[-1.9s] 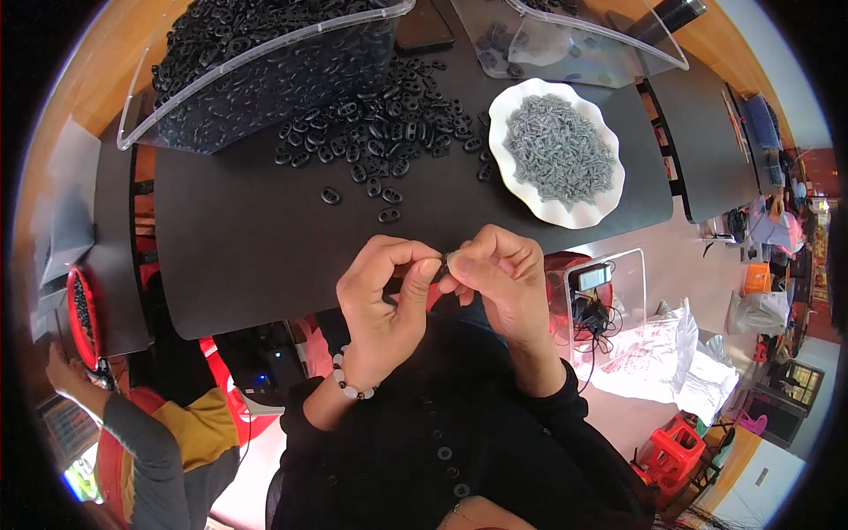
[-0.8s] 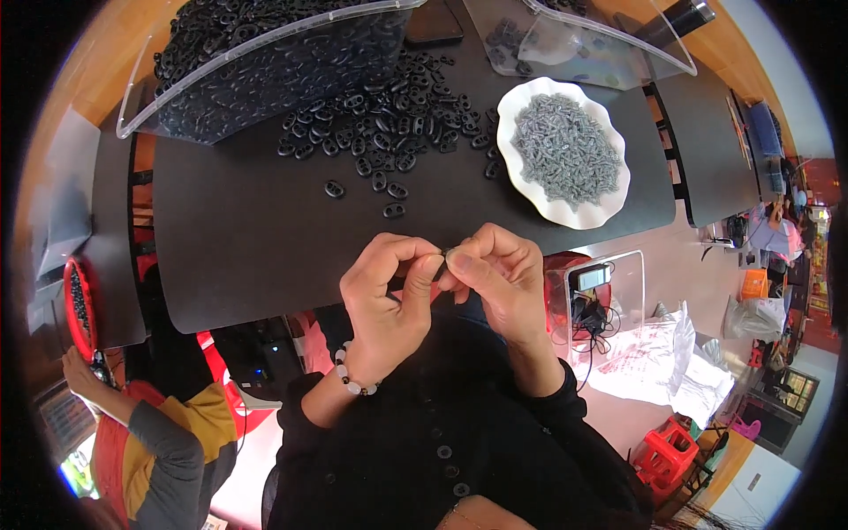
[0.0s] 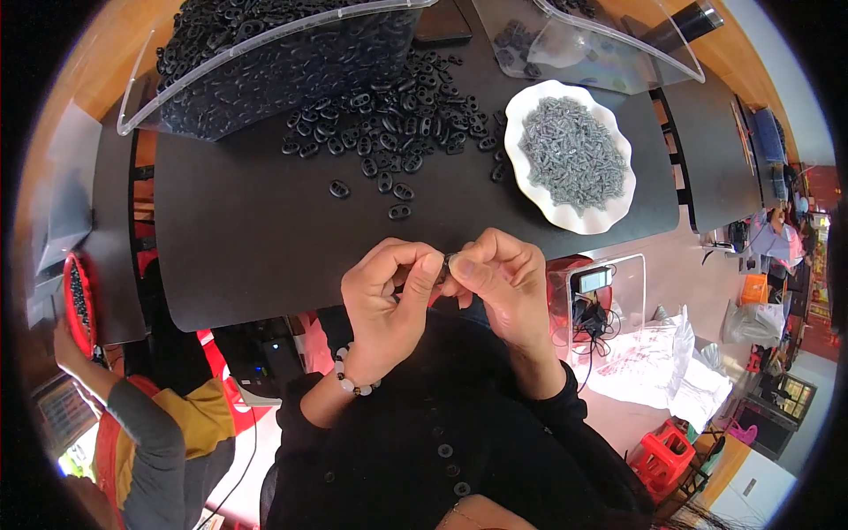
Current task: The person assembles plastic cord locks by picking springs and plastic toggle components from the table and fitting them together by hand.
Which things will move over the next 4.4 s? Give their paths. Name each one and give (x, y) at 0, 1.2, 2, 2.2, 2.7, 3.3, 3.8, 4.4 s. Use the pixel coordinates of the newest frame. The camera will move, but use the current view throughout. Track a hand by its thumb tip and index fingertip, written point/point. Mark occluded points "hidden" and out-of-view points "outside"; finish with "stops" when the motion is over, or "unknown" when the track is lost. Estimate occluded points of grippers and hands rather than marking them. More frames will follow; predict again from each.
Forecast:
black oval cord lock shell: (400, 212) (401, 212) (447, 244) (446, 246) (437, 238) (421, 227) (421, 241) (442, 270)
black cord lock plunger: (449, 262) (482, 244) (467, 232) (467, 232) (460, 221) (494, 224) (476, 240) (457, 273)
small metal spring: (444, 256) (472, 244) (460, 229) (459, 230) (451, 218) (486, 220) (473, 236) hidden
left hand: (434, 259)/(436, 258) (402, 224)/(392, 210) (440, 259)/(446, 225) (443, 265)/(446, 226) (427, 246)/(429, 228) (420, 246)/(399, 214) (419, 255)/(414, 226) (440, 287)/(439, 248)
right hand: (461, 261)/(462, 273) (490, 246)/(488, 251) (485, 226)/(474, 238) (486, 227)/(476, 239) (471, 222)/(465, 225) (503, 226)/(499, 226) (486, 234)/(483, 237) (474, 264)/(474, 269)

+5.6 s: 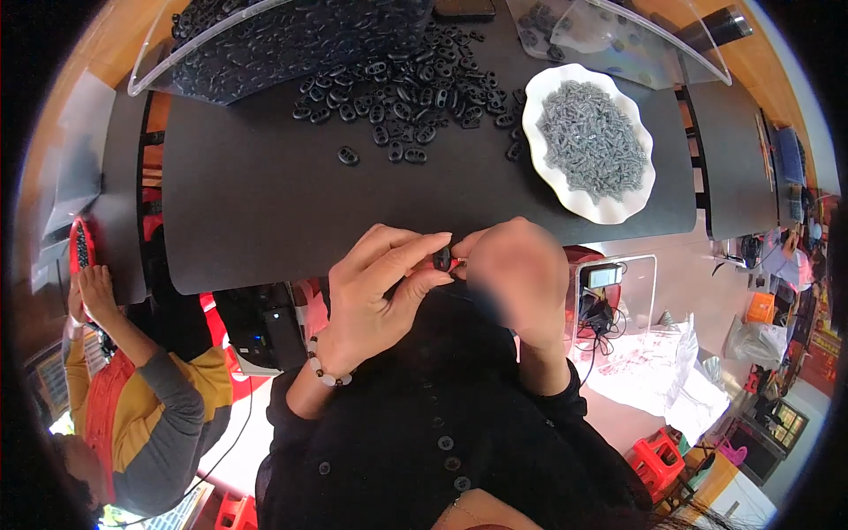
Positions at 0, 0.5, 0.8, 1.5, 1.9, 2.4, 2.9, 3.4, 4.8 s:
black oval cord lock shell: (443, 258) (442, 261) (446, 267) (457, 289) (447, 276) (451, 278) (451, 283) (458, 291) (451, 295)
left hand: (447, 279)/(447, 237) (445, 281)/(446, 241) (447, 284)/(449, 245) (452, 302)/(457, 264) (445, 293)/(447, 255) (451, 295)/(445, 255) (456, 301)/(446, 260) (459, 311)/(455, 270) (456, 318)/(451, 277)
right hand: (479, 259)/(481, 257) (471, 263)/(474, 260) (466, 270)/(468, 264) (474, 292)/(443, 266) (469, 271)/(467, 275) (468, 277)/(471, 281) (470, 279)/(479, 284) (474, 291)/(481, 292) (470, 300)/(480, 301)

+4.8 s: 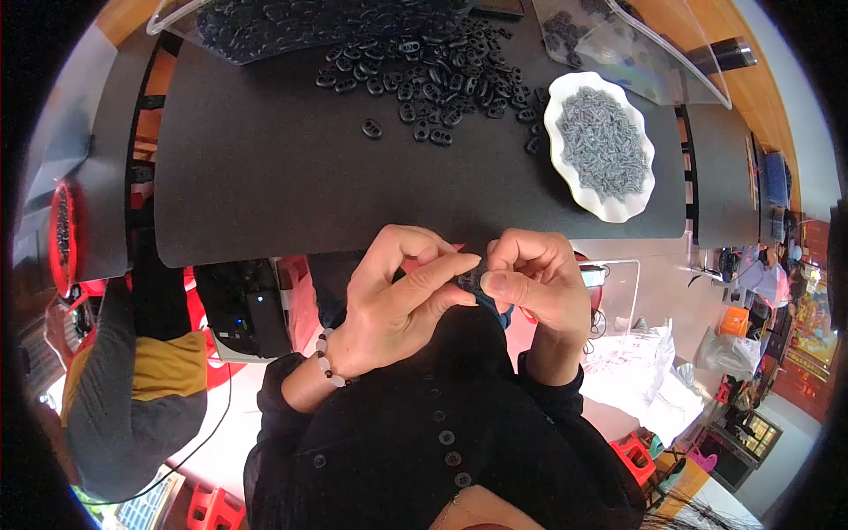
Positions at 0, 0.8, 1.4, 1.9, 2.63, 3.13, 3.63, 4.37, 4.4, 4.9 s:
black oval cord lock shell: (470, 278) (475, 291) (470, 282) (475, 285) (478, 302) (470, 260) (470, 250) (467, 254) (468, 253) (520, 179)
left hand: (471, 303)/(474, 259) (474, 312)/(482, 269) (466, 300)/(474, 261) (473, 305)/(480, 265) (470, 309)/(489, 283) (466, 280)/(468, 240) (465, 274)/(463, 234) (464, 274)/(461, 239) (464, 275)/(461, 239) (460, 246)/(459, 219)
right hand: (491, 283)/(496, 287) (495, 299)/(463, 288) (484, 283)/(491, 292) (488, 288)/(472, 281) (497, 310)/(478, 303) (500, 257)/(457, 250) (496, 230)/(469, 248) (487, 231)/(466, 255) (486, 231)/(466, 255) (557, 172)/(554, 179)

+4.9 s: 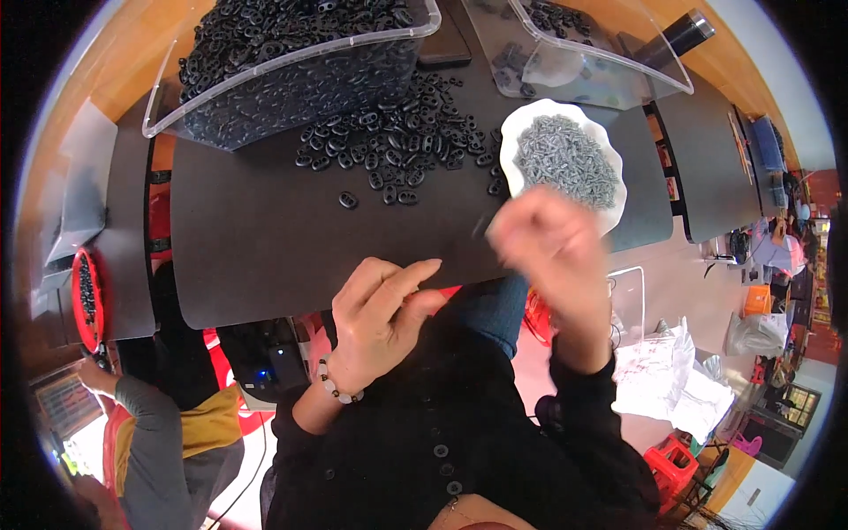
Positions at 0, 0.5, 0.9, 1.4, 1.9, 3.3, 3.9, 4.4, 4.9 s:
white scalloped bowl of springs: (563, 164) (563, 164) (563, 164) (563, 164) (563, 164) (563, 164) (558, 176) (533, 168) (539, 165)
black cord lock plunger: hidden hidden (458, 158) (447, 216) (458, 254) (601, 231) hidden hidden (597, 205)
left hand: (441, 291)/(434, 270) (427, 276)/(431, 269) (423, 270)/(428, 262) (406, 242)/(420, 236) (450, 258)/(454, 258) (535, 182)/(537, 168) (528, 184)/(534, 173) (499, 182)/(500, 171) (513, 178)/(515, 168)
right hand: (513, 214)/(514, 219) (498, 148)/(503, 137) (466, 168)/(473, 158) (461, 219)/(459, 210) (475, 258)/(469, 245) (610, 231)/(603, 222) (638, 194)/(635, 192) (618, 191)/(612, 182) (595, 210)/(603, 198)

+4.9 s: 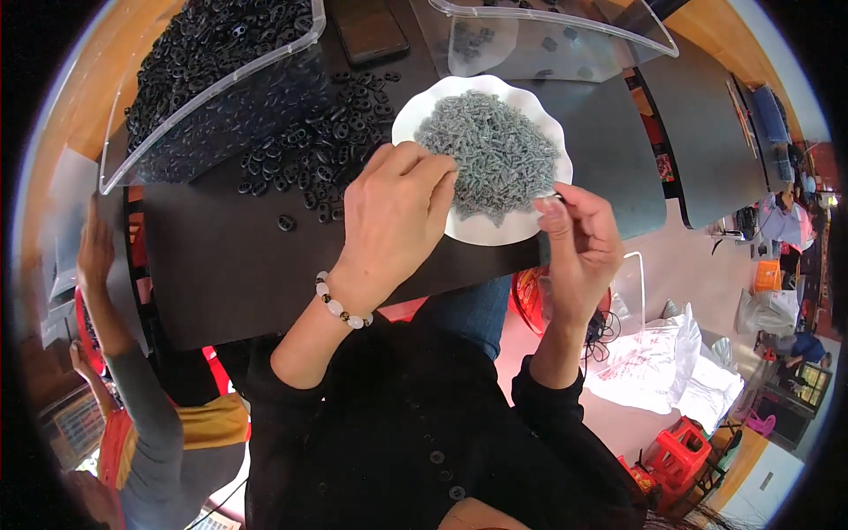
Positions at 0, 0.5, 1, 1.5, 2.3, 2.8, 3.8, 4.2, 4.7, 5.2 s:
black cord lock plunger: (553, 197) (496, 172) (485, 172) (491, 178) (385, 264) (385, 272) (396, 281) (393, 281) (393, 282) (390, 287)
pinch of small metal springs: (456, 164) (462, 162) (474, 173) (486, 179) (379, 253) (377, 272) (390, 283) stops
left hand: (447, 178)/(447, 167) (454, 168)/(459, 173) (465, 173)/(468, 182) (476, 190)/(480, 165) (373, 260)/(376, 253) (364, 275)/(367, 270) (381, 284)/(381, 282) stops
right hand: (550, 204)/(561, 188) (500, 183)/(500, 162) (491, 178)/(492, 170) (501, 178)/(496, 175) (395, 270)/(390, 245) (397, 272)/(394, 256) (404, 283)/(402, 270) (404, 283)/(402, 272) (402, 285)/(401, 273) (398, 286)/(397, 275)

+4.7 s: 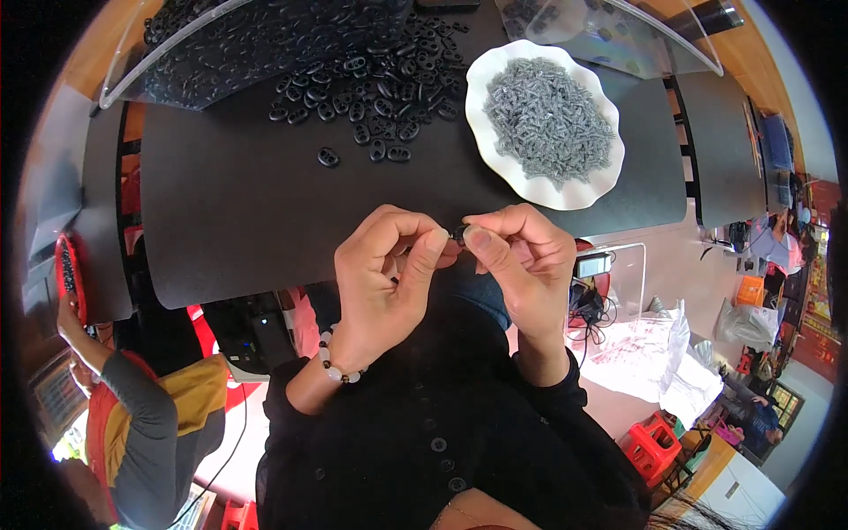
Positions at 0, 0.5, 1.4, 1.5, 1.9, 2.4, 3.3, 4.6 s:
black cord lock plunger: (461, 233) (457, 239) (456, 238) (455, 238) (455, 232) (447, 223) (447, 227) (442, 230)
pinch of small metal springs: (449, 236) (448, 238) (447, 236) (446, 237) (447, 231) (435, 228) (437, 222) (432, 226)
left hand: (439, 235)/(439, 237) (436, 237)/(436, 237) (439, 237)/(433, 238) (438, 237)/(432, 238) (439, 232)/(433, 235) (429, 227)/(429, 229) (428, 229)/(431, 226) (421, 234)/(427, 232)
right hand: (474, 237)/(470, 225) (468, 238)/(465, 226) (469, 238)/(466, 227) (468, 240)/(465, 231) (464, 237)/(463, 232) (458, 228)/(454, 224) stops

